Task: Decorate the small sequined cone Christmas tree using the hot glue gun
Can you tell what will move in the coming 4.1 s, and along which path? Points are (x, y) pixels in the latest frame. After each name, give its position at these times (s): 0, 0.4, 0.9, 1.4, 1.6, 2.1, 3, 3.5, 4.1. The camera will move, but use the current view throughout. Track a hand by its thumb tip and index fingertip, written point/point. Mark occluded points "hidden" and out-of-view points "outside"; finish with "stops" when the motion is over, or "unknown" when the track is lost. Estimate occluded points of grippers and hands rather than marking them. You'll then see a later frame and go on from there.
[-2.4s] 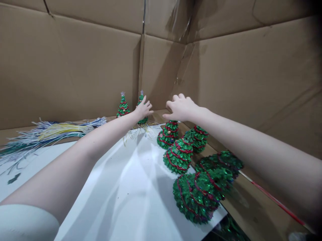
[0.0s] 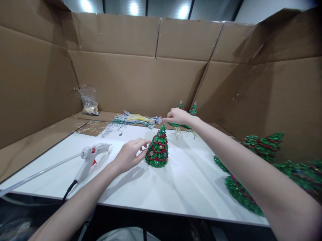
thin light wire: hidden hidden hidden (164, 117) (169, 117) (180, 113) (166, 110) (173, 116) (171, 150)
left hand: (146, 150)/(154, 144) (147, 151)/(152, 152) (147, 152)/(154, 150) (149, 156)/(155, 156) (150, 158)/(156, 158) (150, 156)/(154, 157) (144, 141)/(148, 139) (145, 143)/(149, 144) (91, 187)/(86, 195)
right hand: (163, 119)/(170, 122) (162, 120)/(163, 120) (158, 120)/(157, 120) (169, 117)/(168, 117) (182, 116)/(181, 115) (200, 109)/(201, 105) (170, 95)/(168, 100) (179, 103)/(178, 105) (165, 111)/(166, 112)

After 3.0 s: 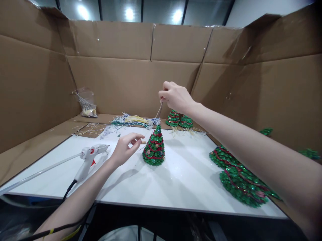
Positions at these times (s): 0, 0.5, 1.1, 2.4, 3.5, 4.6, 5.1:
white hot glue gun: (91, 155) (91, 155) (91, 155) (71, 159) (112, 168) (115, 170) (114, 171)
thin light wire: (159, 110) (167, 116) (167, 148) stops
left hand: (140, 140)/(145, 139) (141, 142)/(146, 142) (90, 185)/(86, 193) (75, 166)/(78, 169) (121, 178)/(125, 177) (123, 183)/(120, 192) (123, 184)/(115, 196)
right hand: (164, 96)/(162, 101) (173, 103)/(172, 106) (160, 112)/(162, 112) (109, 131)/(111, 128) (164, 155)/(165, 168) (158, 161)/(161, 171) (158, 163)/(161, 173)

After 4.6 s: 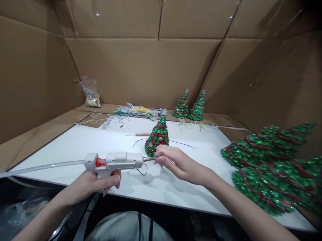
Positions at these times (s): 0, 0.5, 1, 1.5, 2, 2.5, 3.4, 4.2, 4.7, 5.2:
white hot glue gun: (111, 163) (110, 164) (110, 165) (108, 166) (96, 144) (98, 144) (95, 146) stops
thin light wire: (172, 141) (172, 141) (172, 141) (172, 141) (172, 141) (172, 141) (172, 141) (171, 141) (176, 160) (170, 154)
small clear star topper: (158, 160) (159, 161) (160, 162) (162, 162) (184, 136) (181, 136) (193, 130) (211, 124) (204, 130) (178, 153)
left hand: (119, 177)/(117, 185) (120, 178)/(111, 188) (121, 178)/(113, 188) (117, 179)/(113, 190) (107, 152)/(108, 154) (104, 150)/(102, 148) (108, 182)/(104, 189) (196, 149)/(194, 152) (195, 170)/(196, 173) (170, 153)/(166, 161)
right hand: (159, 157)/(162, 168) (159, 159)/(162, 169) (161, 160)/(163, 170) (163, 159)/(164, 170) (190, 131)/(183, 145) (184, 130)/(180, 140) (198, 124)/(191, 133) (218, 121)/(209, 130) (206, 123)/(204, 136) (176, 149)/(183, 157)

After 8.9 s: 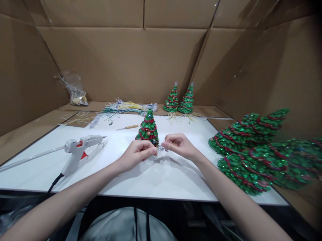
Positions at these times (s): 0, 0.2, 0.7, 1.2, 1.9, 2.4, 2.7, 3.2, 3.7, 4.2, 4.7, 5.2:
right hand: (160, 146)/(168, 150) (161, 145)/(168, 150) (160, 144)/(167, 150) (163, 139)/(168, 147) (159, 150)/(162, 154) (158, 151)/(161, 153) (159, 151)/(162, 154) (158, 152)/(161, 154) (159, 151)/(161, 154) (160, 147)/(162, 153) (160, 150)/(161, 154) (159, 150)/(161, 154)

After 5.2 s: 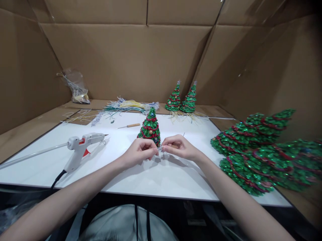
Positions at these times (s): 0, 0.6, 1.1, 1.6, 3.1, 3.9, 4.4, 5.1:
thin light wire: (160, 149) (160, 149) (160, 149) (160, 149) (160, 149) (166, 147) (173, 150) (191, 149)
small clear star topper: (163, 150) (164, 149) (163, 149) (163, 149) (162, 148) (179, 142) (193, 136) (221, 117)
left hand: (158, 150)/(157, 156) (157, 151)/(157, 155) (158, 152)/(157, 156) (157, 152)/(157, 156) (158, 150)/(157, 156) (165, 152)/(162, 155) (166, 163)/(164, 162) (167, 168)/(169, 169)
right hand: (161, 149)/(163, 153) (162, 147)/(163, 152) (163, 146)/(162, 151) (162, 146)/(162, 152) (161, 147)/(162, 152) (179, 136)/(181, 145) (192, 125)/(193, 141) (229, 103)/(220, 123)

